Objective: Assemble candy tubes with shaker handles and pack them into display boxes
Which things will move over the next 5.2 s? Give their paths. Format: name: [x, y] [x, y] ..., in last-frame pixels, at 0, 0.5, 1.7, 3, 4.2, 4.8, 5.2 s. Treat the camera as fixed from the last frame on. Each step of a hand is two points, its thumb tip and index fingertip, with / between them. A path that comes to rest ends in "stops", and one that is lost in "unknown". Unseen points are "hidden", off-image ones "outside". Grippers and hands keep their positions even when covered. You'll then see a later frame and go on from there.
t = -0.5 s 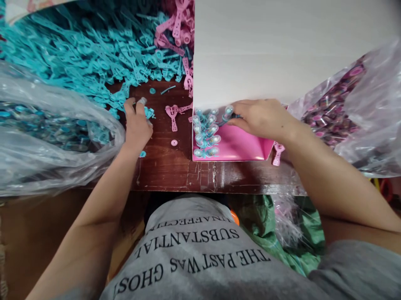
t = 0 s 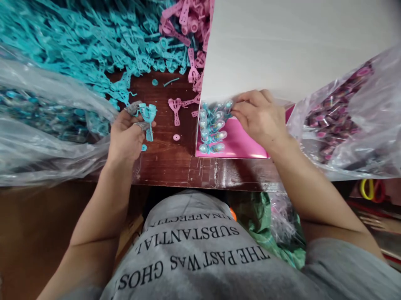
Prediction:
pair of teal shaker handles: [148, 117] [102, 171] [73, 193] [62, 197] [181, 194] [238, 174] [260, 131]
clear candy tube with teal cap: hidden hidden [91, 178] [73, 175] [204, 182] [242, 157] [263, 121]
clear candy tube with teal cap: hidden hidden hidden [81, 174] [201, 191] [251, 182] [262, 124]
left hand: [149, 124]/[139, 106] [109, 166]/[111, 153] [88, 187]/[97, 180] [80, 191]/[96, 183] [184, 188]/[186, 184] [244, 188]/[239, 170] [246, 131]/[236, 120]
right hand: [233, 110]/[232, 111] [143, 122]/[141, 112] [87, 185]/[89, 180] [75, 180]/[72, 167] [201, 199]/[207, 195] [257, 182]/[251, 154] [256, 130]/[256, 122]

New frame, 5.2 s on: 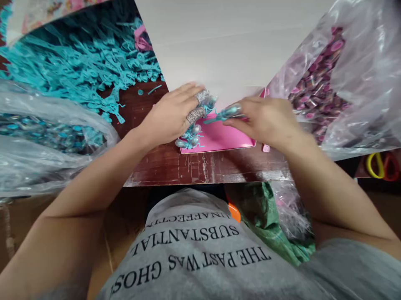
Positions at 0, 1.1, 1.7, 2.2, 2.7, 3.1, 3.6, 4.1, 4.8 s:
pair of teal shaker handles: [216, 118] [205, 113] [206, 111] hidden hidden hidden hidden hidden hidden
pair of teal shaker handles: hidden hidden [127, 123] [103, 157] [77, 193] [80, 188] [83, 184] [80, 189] [104, 187]
clear candy tube with teal cap: hidden hidden hidden hidden hidden [75, 181] [81, 176] [70, 179] [107, 175]
left hand: [208, 120]/[203, 112] [120, 77]/[81, 50] [131, 122]/[130, 123] [144, 160]/[148, 151] [76, 195]/[81, 187] [79, 191]/[87, 184] [81, 188]/[88, 180] [74, 188]/[85, 194] [106, 190]/[110, 189]
right hand: [225, 119]/[228, 113] [208, 117]/[212, 116] [209, 120]/[215, 115] [116, 158]/[116, 147] [62, 149]/[63, 153] [79, 186]/[70, 186] [78, 189]/[81, 174] [102, 141]/[104, 130] [100, 187]/[120, 185]

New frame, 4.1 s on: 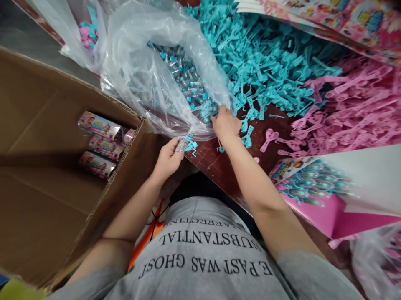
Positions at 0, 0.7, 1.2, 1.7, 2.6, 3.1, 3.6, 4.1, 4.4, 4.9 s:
pair of teal shaker handles: [190, 145] [235, 173] [323, 215] [369, 219] [333, 198] hidden hidden hidden hidden hidden
clear candy tube with teal cap: [191, 133] [253, 169] [358, 229] [397, 231] hidden hidden hidden hidden hidden hidden
clear candy tube with teal cap: hidden [250, 182] [356, 241] [400, 239] hidden hidden hidden hidden hidden hidden
pair of teal shaker handles: [247, 137] [247, 137] [247, 137] [247, 137] [247, 137] [232, 137] [215, 136] [195, 136] [197, 139] [192, 142]
clear candy tube with teal cap: hidden hidden hidden hidden hidden hidden hidden [211, 125] [210, 133] [202, 139]
left hand: [190, 143]/[186, 151] [241, 179]/[233, 176] [327, 225]/[316, 219] [345, 197]/[325, 186] [329, 172]/[342, 150] [244, 157]/[250, 149] unknown
right hand: [214, 116]/[220, 108] [257, 181]/[245, 182] outside/[344, 241] [385, 231]/[374, 216] [340, 200]/[343, 191] [228, 124]/[223, 117] [191, 109]/[183, 107] [214, 123]/[208, 112] [208, 136]/[204, 130] [206, 121]/[208, 141]

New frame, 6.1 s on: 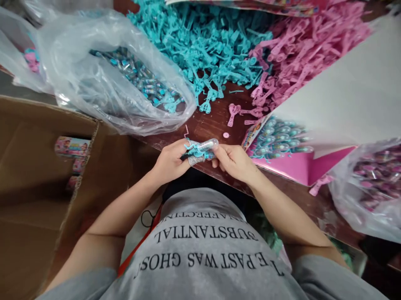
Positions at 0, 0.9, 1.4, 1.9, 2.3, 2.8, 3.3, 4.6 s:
pair of teal shaker handles: [195, 152] [339, 187] [385, 177] [307, 150] hidden hidden hidden hidden
clear candy tube with teal cap: [209, 145] [337, 184] outside hidden hidden hidden hidden hidden
clear candy tube with teal cap: [209, 155] [339, 206] outside hidden hidden hidden hidden hidden
pair of teal shaker handles: hidden hidden hidden hidden [204, 92] hidden hidden [158, 130]
left hand: [202, 155]/[200, 152] [333, 205]/[321, 183] [326, 164]/[320, 148] [303, 145]/[293, 134] [214, 103]/[213, 93] [196, 138]/[200, 136] [198, 141]/[202, 137] [156, 128]/[161, 130]
right hand: [209, 148]/[211, 160] [334, 209]/[355, 199] [355, 187]/[353, 174] [295, 154]/[292, 155] [288, 144]/[277, 144] [165, 98]/[160, 93] [163, 94]/[158, 87] [173, 96]/[175, 91]

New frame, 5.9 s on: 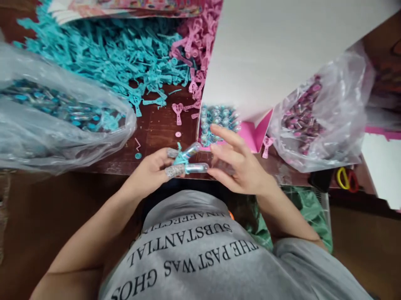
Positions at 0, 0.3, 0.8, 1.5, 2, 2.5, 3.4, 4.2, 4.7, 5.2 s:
pair of teal shaker handles: [181, 159] [241, 176] [227, 142] hidden hidden hidden hidden hidden hidden hidden
clear candy tube with teal cap: [197, 168] [259, 179] [236, 140] hidden hidden hidden hidden hidden hidden hidden
pair of pink shaker handles: [178, 112] [178, 112] [178, 112] [170, 102] [177, 97] [236, 148] [238, 167] [249, 166] [249, 154] [242, 144]
clear candy tube with pink cap: hidden hidden hidden hidden [304, 117] [268, 132] [269, 161] [261, 163] [263, 149] [254, 133]
left hand: [185, 168]/[181, 160] [236, 168]/[230, 165] [223, 138]/[226, 137] [171, 110]/[167, 94] [183, 102]/[181, 99] [242, 151]/[243, 151] [239, 167]/[244, 168] [241, 162]/[250, 164] [249, 153]/[255, 156] [258, 149]/[252, 149]
right hand: [207, 175]/[197, 145] [251, 174]/[239, 165] [234, 144]/[237, 145] [277, 115]/[275, 110] [299, 116]/[302, 111] [259, 140]/[252, 123] [262, 165]/[259, 160] [267, 152]/[259, 171] [289, 122]/[285, 134] [290, 128]/[293, 113]

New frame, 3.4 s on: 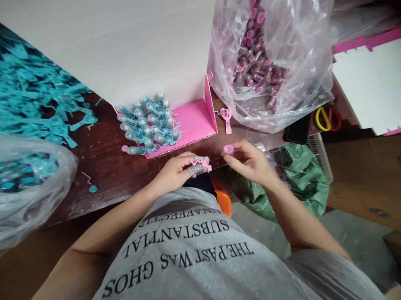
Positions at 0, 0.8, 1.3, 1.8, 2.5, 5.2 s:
pair of pink shaker handles: [204, 164] [215, 160] [209, 149] [193, 145] [191, 145] [181, 92]
clear candy tube with pink cap: [229, 150] [222, 155] [220, 138] [198, 129] [201, 130] [171, 75]
clear candy tube with pink cap: hidden hidden hidden [253, 88] [208, 141] [184, 79]
left hand: [202, 167]/[208, 165] [204, 160]/[214, 158] [207, 149]/[214, 149] [205, 148]/[204, 147] [192, 149]/[189, 152] [69, 49]/[69, 41]
right hand: [223, 158]/[221, 151] [221, 144]/[225, 163] [240, 95]/[245, 107] [243, 102]/[243, 82] [204, 152]/[204, 141] [174, 85]/[172, 73]

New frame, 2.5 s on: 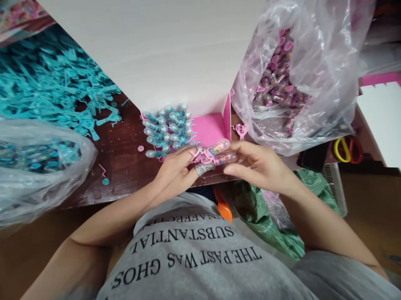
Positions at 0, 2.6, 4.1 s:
pair of pink shaker handles: [204, 156] [203, 104] [200, 111]
clear candy tube with pink cap: [220, 147] [198, 91] hidden
clear candy tube with pink cap: [226, 158] [209, 96] hidden
left hand: [208, 163]/[204, 164] [122, 66]/[123, 59] [154, 114]/[150, 111]
right hand: [221, 169]/[221, 157] [200, 101]/[199, 89] [284, 122]/[293, 117]

